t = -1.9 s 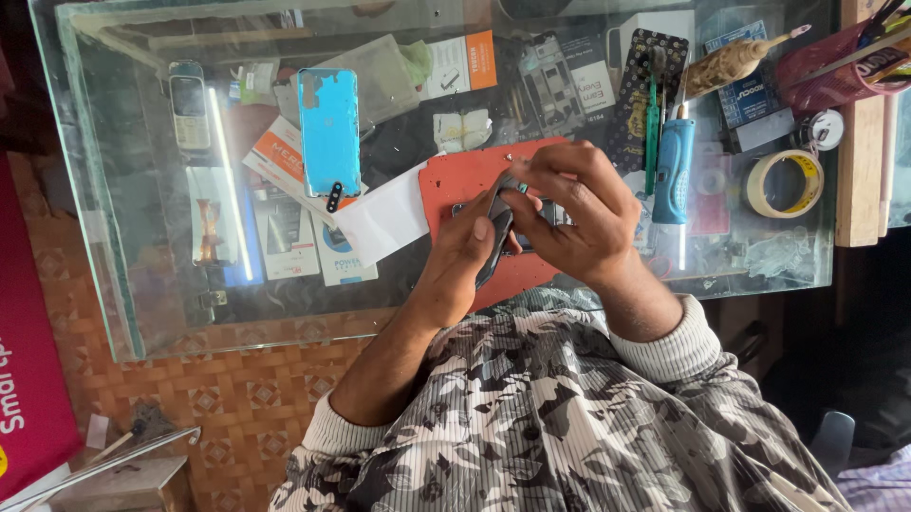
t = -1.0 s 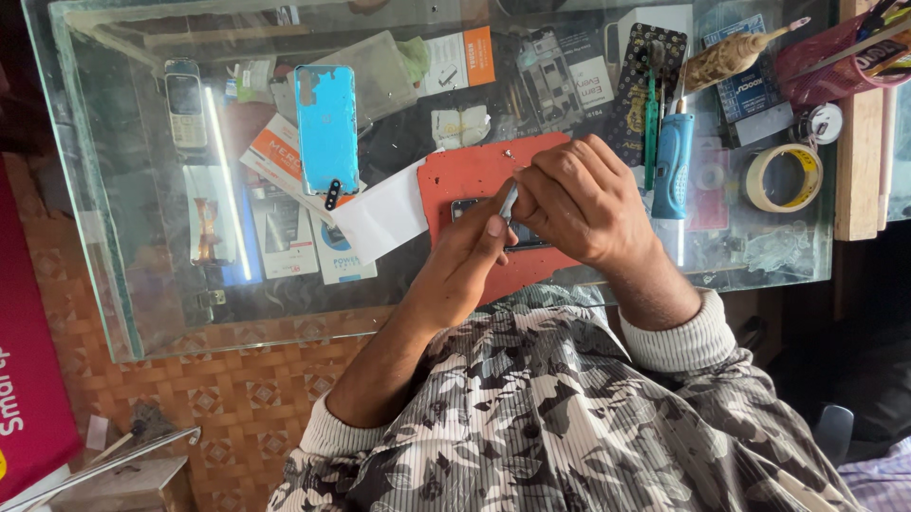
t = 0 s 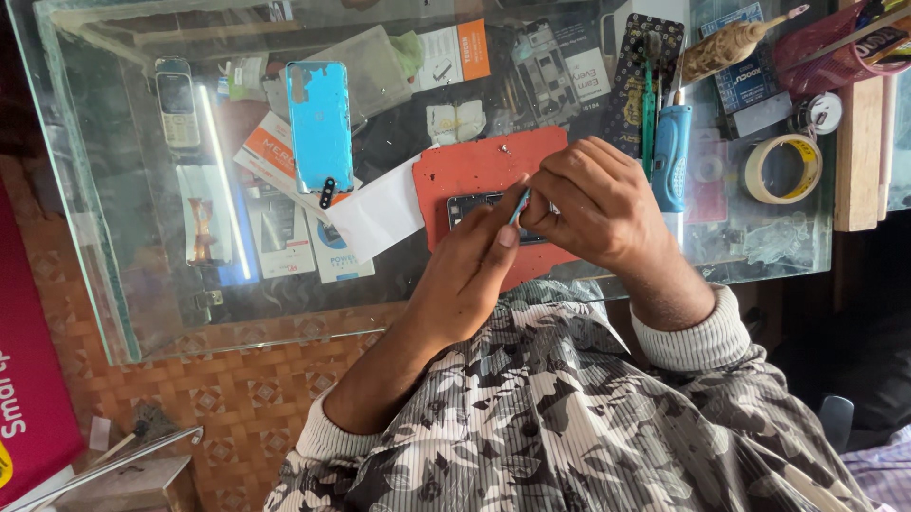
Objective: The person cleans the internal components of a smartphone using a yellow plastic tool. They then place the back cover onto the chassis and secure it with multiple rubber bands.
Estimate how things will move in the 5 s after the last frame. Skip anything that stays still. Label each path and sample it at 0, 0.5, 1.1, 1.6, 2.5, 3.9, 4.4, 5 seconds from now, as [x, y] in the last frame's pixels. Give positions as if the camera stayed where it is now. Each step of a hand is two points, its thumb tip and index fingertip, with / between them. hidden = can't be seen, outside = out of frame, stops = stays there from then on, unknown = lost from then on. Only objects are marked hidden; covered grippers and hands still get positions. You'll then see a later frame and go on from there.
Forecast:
phone back cover with grey and black inner side: [517, 216] [520, 226] [515, 243] [474, 207] [434, 167] [473, 184] [473, 186] [492, 204]
left hand: [507, 229]/[516, 179] [507, 234]/[536, 203] [502, 225]/[541, 233] [418, 171]/[494, 148] [375, 162]/[473, 128] [424, 213]/[487, 140] [428, 216]/[493, 156] [466, 218]/[508, 162]
right hand: [527, 191]/[537, 177] [544, 178]/[552, 180] [548, 177]/[548, 173] [544, 244]/[543, 235] [525, 223]/[540, 220] [510, 219]/[521, 216] [510, 227]/[519, 222] [514, 176]/[516, 165]

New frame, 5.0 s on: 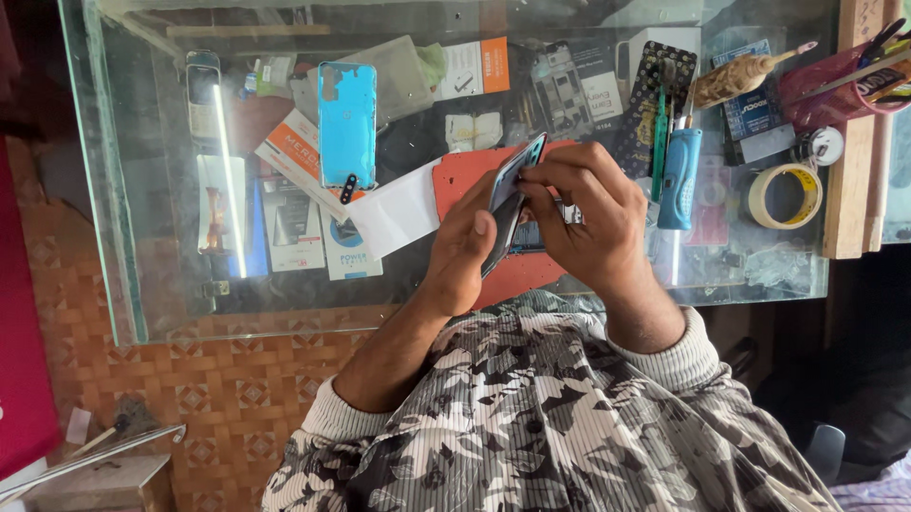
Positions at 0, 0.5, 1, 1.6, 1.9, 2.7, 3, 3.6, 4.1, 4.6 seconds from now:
phone back cover with grey and black inner side: [508, 203] [511, 205] [512, 211] [506, 212] [506, 214] [505, 203] [510, 204] [523, 187] [491, 205] [519, 216]
left hand: [484, 214]/[524, 165] [491, 220]/[532, 159] [480, 218]/[526, 171] [482, 211]/[527, 170] [490, 215]/[527, 174] [475, 202]/[516, 162] [489, 209]/[527, 158] [511, 213]/[528, 146] [444, 189]/[512, 159] [483, 220]/[525, 154]
right hand: [530, 178]/[534, 167] [534, 176]/[539, 174] [535, 175]/[545, 172] [527, 179]/[534, 168] [540, 182]/[538, 173] [528, 170]/[537, 160] [532, 167]/[548, 156] [526, 160]/[547, 155] [574, 210]/[582, 219] [560, 175]/[595, 170]

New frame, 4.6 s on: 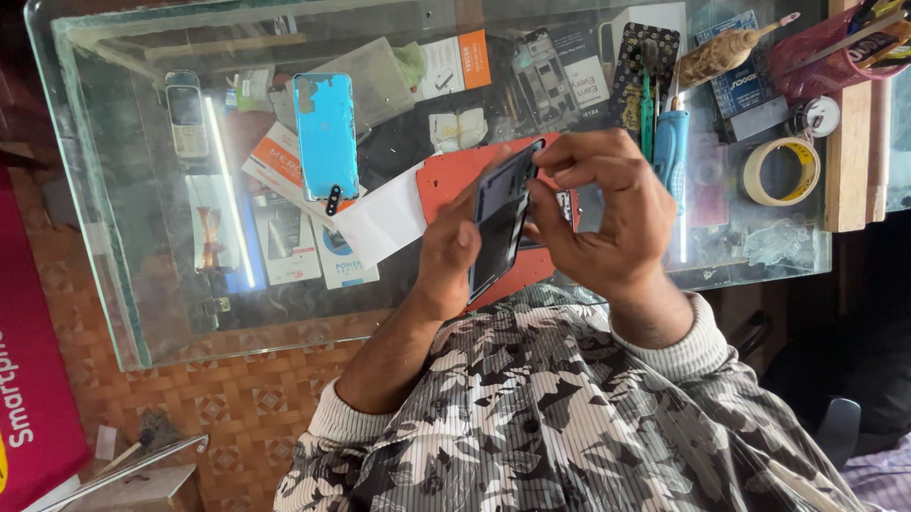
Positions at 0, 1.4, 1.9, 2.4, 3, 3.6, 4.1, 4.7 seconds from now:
phone back cover with grey and black inner side: [501, 219] [504, 204] [497, 202] [500, 197] [462, 179] [478, 191] [493, 208] [488, 209]
left hand: [464, 226]/[506, 154] [488, 248]/[498, 167] [488, 246]/[493, 163] [493, 230]/[501, 153] [425, 177]/[446, 104] [437, 174]/[475, 115] [478, 188]/[516, 173] [477, 185]/[515, 193]
right hand: [540, 174]/[572, 169] [514, 193]/[561, 137] [513, 202]/[561, 130] [513, 184]/[549, 116] [606, 128]/[613, 113] [556, 130]/[557, 96] [502, 159]/[509, 150] [501, 160]/[507, 154]

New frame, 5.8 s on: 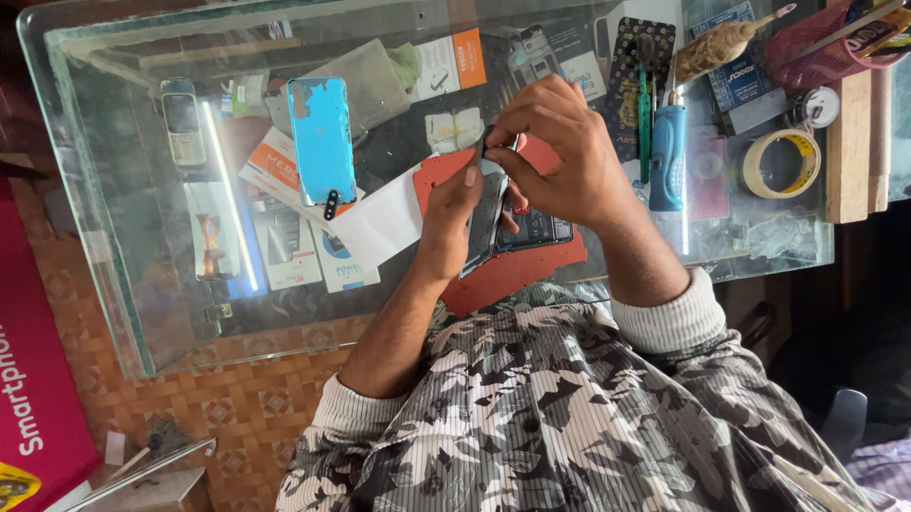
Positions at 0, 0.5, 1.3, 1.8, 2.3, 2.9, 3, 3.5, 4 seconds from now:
phone back cover with grey and black inner side: [484, 203] [464, 172] [442, 139] [462, 138] [491, 149] [482, 143] [480, 143] [480, 123] [479, 123]
left hand: [469, 172]/[513, 174] [423, 141]/[473, 109] [373, 133]/[447, 67] [390, 127]/[491, 94] [429, 124]/[513, 104] [421, 125]/[505, 101] [418, 125]/[503, 100] [406, 142]/[522, 111] [403, 168]/[542, 123]
right hand: [493, 155]/[500, 136] [507, 196]/[511, 190] [571, 186]/[565, 189] [553, 224]/[553, 212] [741, 156]/[741, 155] [835, 148]/[842, 129] [870, 120]/[869, 120] [558, 275]/[569, 278] [541, 277]/[556, 272]

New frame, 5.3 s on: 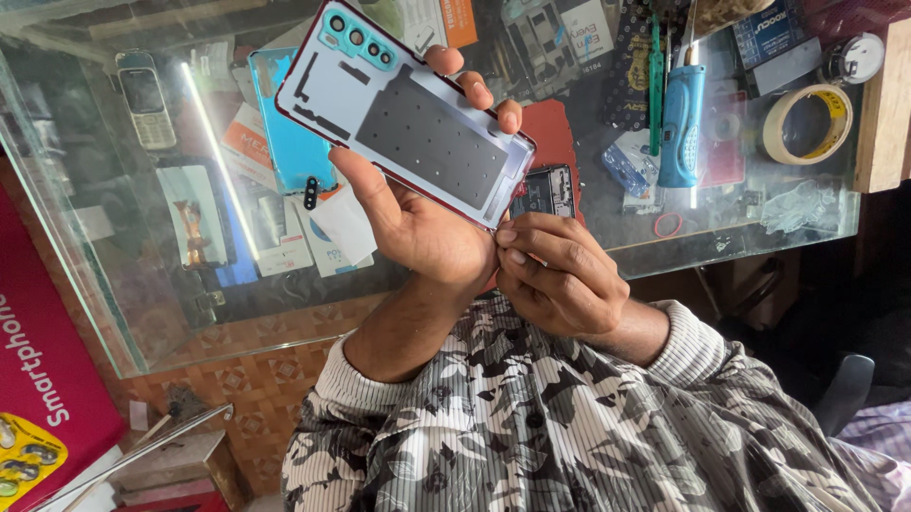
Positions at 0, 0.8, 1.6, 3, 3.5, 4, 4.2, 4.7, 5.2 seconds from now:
phone back cover with grey and black inner side: [406, 114] [398, 112] [392, 110] [448, 116] [446, 135] [427, 143] [429, 148] [454, 169] [476, 179]
thin red adhesive liner strip: [382, 168] [375, 174] [371, 176] [495, 19] [543, 19] [589, 19] [607, 19] [604, 10] [604, 10]
left hand: [331, 157]/[416, 93] [328, 174]/[410, 86] [332, 187]/[406, 79] [397, 111]/[468, 67] [402, 122]/[466, 84] [385, 132]/[442, 96] [385, 136]/[443, 102] [417, 152]/[464, 128] [441, 157]/[466, 165]
right hand: [502, 242]/[517, 250] [508, 228]/[529, 246] [505, 231]/[523, 249] [583, 43]/[606, 60] unknown

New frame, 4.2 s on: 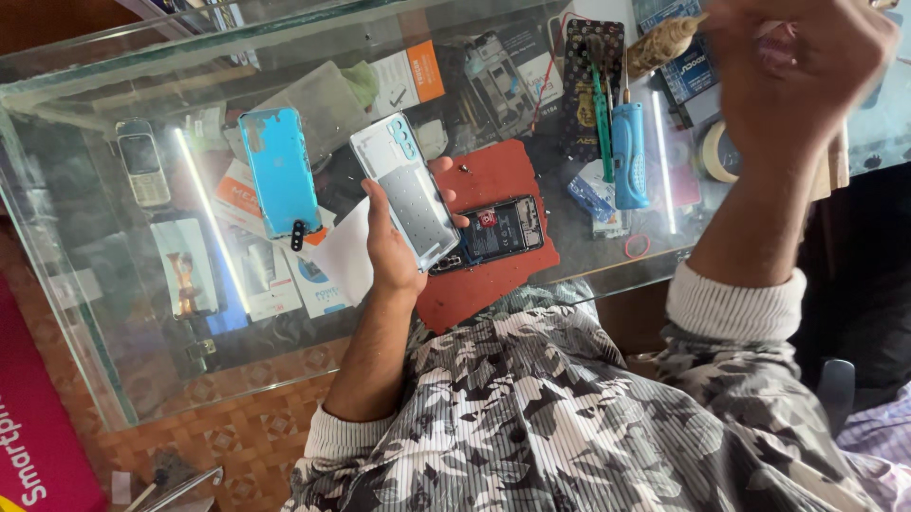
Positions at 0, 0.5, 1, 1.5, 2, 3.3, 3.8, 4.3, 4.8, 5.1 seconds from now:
phone back cover with grey and black inner side: [406, 192] [429, 209] [450, 217] [422, 183] [479, 116] [505, 115] [481, 123] stops
yellow glue tube: hidden hidden hidden hidden hidden hidden hidden outside [514, 259] [496, 281]
left hand: [364, 184]/[416, 151] [394, 196]/[435, 172] [417, 200]/[442, 205] [394, 194]/[417, 206] [459, 261]/[425, 200] [404, 169]/[381, 141] [401, 185]/[386, 212] [348, 223]/[347, 254] [464, 279]/[462, 244] [450, 308]/[443, 305]
right hand: [741, 13]/[736, 14] [809, 95]/[824, 80] [525, 187]/[521, 180] [475, 232]/[472, 218] [540, 138]/[528, 120] [558, 129]/[557, 108] [793, 49]/[853, 18] outside [524, 259]/[520, 254] [502, 278]/[475, 270]

